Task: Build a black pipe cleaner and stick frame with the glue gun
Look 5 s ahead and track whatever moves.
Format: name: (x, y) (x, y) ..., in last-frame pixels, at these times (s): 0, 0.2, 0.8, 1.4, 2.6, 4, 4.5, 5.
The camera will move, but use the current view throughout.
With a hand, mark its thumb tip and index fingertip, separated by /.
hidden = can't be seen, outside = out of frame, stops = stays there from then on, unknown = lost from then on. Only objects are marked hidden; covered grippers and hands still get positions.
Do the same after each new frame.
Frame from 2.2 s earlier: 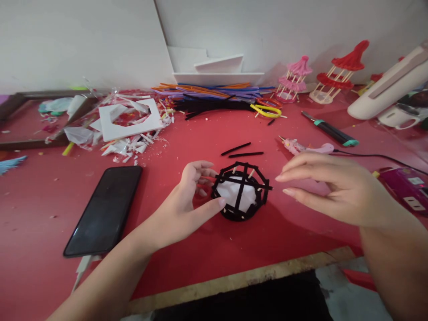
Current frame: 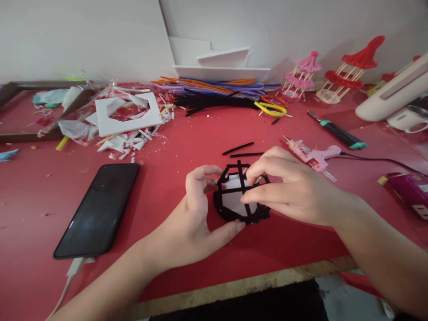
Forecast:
black pipe cleaner and stick frame: (241, 193) (241, 193) (242, 194) (244, 199) (252, 205) stops
pink hot glue gun: (313, 155) (313, 155) (313, 155) (313, 155) (315, 170) (333, 247) stops
left hand: (239, 221)/(223, 175) (239, 222)/(222, 175) (239, 223)/(221, 175) (247, 245)/(219, 173) (254, 202)/(261, 198) (253, 199)/(259, 200) stops
right hand: (255, 194)/(247, 204) (255, 195)/(247, 205) (264, 200)/(251, 212) (274, 227)/(275, 220) (316, 171)/(311, 161) (311, 234)/(310, 227) stops

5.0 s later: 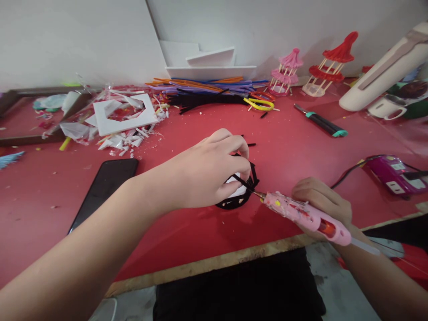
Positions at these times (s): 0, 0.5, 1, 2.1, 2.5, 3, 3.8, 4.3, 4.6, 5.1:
black pipe cleaner and stick frame: (239, 185) (240, 185) (239, 189) (230, 181) (228, 190) (230, 189) (223, 189) stops
pink hot glue gun: (306, 216) (307, 215) (320, 207) (287, 155) (282, 148) stops
left hand: (239, 180)/(246, 182) (240, 180)/(245, 183) (247, 173)/(246, 174) (205, 154)/(208, 148) (201, 172)/(204, 172) (198, 186)/(205, 180) (204, 195)/(214, 188) (206, 192)/(212, 190) (206, 191)/(212, 190) (203, 192)/(211, 191)
right hand: (293, 209)/(292, 206) (292, 210)/(292, 205) (307, 200)/(304, 190) (299, 167)/(293, 153) (249, 182)/(240, 164) (260, 176)/(248, 174) (227, 202)/(211, 192) (226, 201)/(211, 197) (225, 201)/(210, 197) (225, 204)/(212, 201)

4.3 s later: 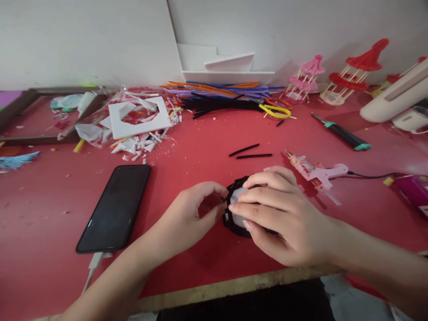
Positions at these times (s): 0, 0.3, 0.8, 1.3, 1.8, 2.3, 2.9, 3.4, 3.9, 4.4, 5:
left hand: (223, 204)/(229, 203) (223, 204)/(229, 203) (219, 205)/(228, 204) (217, 204)/(225, 198) (192, 219)/(211, 212) (203, 229)/(223, 219) (206, 228)/(225, 216) (206, 228)/(226, 216) (206, 229)/(226, 216) (204, 226)/(221, 214) (200, 193)/(208, 181)
right hand: (249, 220)/(232, 215) (248, 220)/(231, 214) (248, 223)/(233, 218) (287, 203)/(269, 197) (295, 207)/(281, 198) (298, 206)/(282, 199) (296, 205)/(281, 198) (303, 204)/(288, 196) (300, 204)/(282, 198) (301, 200)/(290, 195) (286, 202)/(283, 204)

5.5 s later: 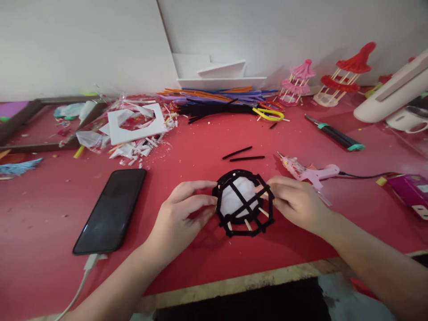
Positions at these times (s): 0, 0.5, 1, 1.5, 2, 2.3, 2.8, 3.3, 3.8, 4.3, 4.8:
black pipe cleaner and stick frame: (243, 202) (239, 202) (236, 204) (237, 199) (235, 199) (236, 202) stops
pink hot glue gun: (308, 172) (308, 172) (308, 172) (308, 172) (302, 177) (335, 182) (299, 185) (293, 184) (291, 184) (301, 159) (305, 164)
left hand: (210, 204)/(216, 204) (206, 200)/(212, 198) (203, 197)/(209, 194) (211, 206)/(210, 210) (216, 213)/(213, 180) (216, 217)/(211, 181) (213, 216)/(213, 184) (215, 217)/(212, 186) (213, 216)/(212, 186) (216, 217)/(210, 194) (216, 223)/(212, 177)
right hand: (269, 193)/(264, 201) (268, 195)/(260, 203) (262, 203)/(257, 211) (286, 174)/(276, 168) (318, 180)/(307, 159) (317, 182)/(318, 174) (295, 187)/(294, 190) (293, 187)/(292, 190) (292, 189)/(296, 190) (309, 165)/(300, 155) (277, 155)/(269, 155)

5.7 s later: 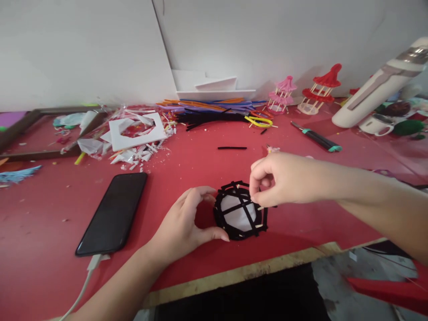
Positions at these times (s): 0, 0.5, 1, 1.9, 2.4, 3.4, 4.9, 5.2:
black pipe cleaner and stick frame: (240, 210) (241, 210) (241, 210) (241, 209) (241, 209) (241, 209) (240, 199) (238, 199)
pink hot glue gun: (276, 152) (276, 152) (276, 152) (276, 152) (276, 152) (276, 152) (317, 190) (323, 214)
left hand: (230, 238)/(215, 193) (205, 211)/(215, 195) (215, 220)/(224, 198) (214, 222)/(221, 197) (215, 223)/(223, 199) (217, 225)/(223, 200) (220, 216)/(206, 183) (217, 214)/(207, 185)
right hand: (259, 198)/(261, 201) (258, 209)/(260, 210) (256, 206)/(259, 208) (277, 218)/(269, 220) (277, 215)/(269, 220) (264, 208)/(261, 216) (301, 191)/(297, 191) (305, 214)/(304, 213)

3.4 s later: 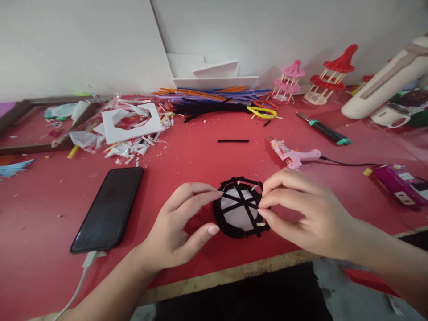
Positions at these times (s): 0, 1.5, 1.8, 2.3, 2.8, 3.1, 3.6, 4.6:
black pipe cleaner and stick frame: (241, 207) (240, 195) stops
pink hot glue gun: (293, 155) (323, 186) (330, 212) (319, 214) (319, 214) (320, 215) (315, 215) (329, 210)
short black pipe cleaner piece: (245, 202) (245, 192) stops
left hand: (215, 224)/(222, 197) (220, 213)/(204, 178) (216, 210)/(206, 180) (215, 211)/(206, 181) (216, 211)/(206, 181) (215, 211)/(205, 181) (215, 211)/(206, 181) (259, 235)/(259, 201)
right hand: (267, 207)/(263, 215) (305, 187)/(301, 187) (309, 211)/(309, 210) (303, 210)/(305, 210) (303, 211)/(306, 211) (303, 210)/(307, 213) (302, 212)/(306, 213) (314, 210)/(312, 209)

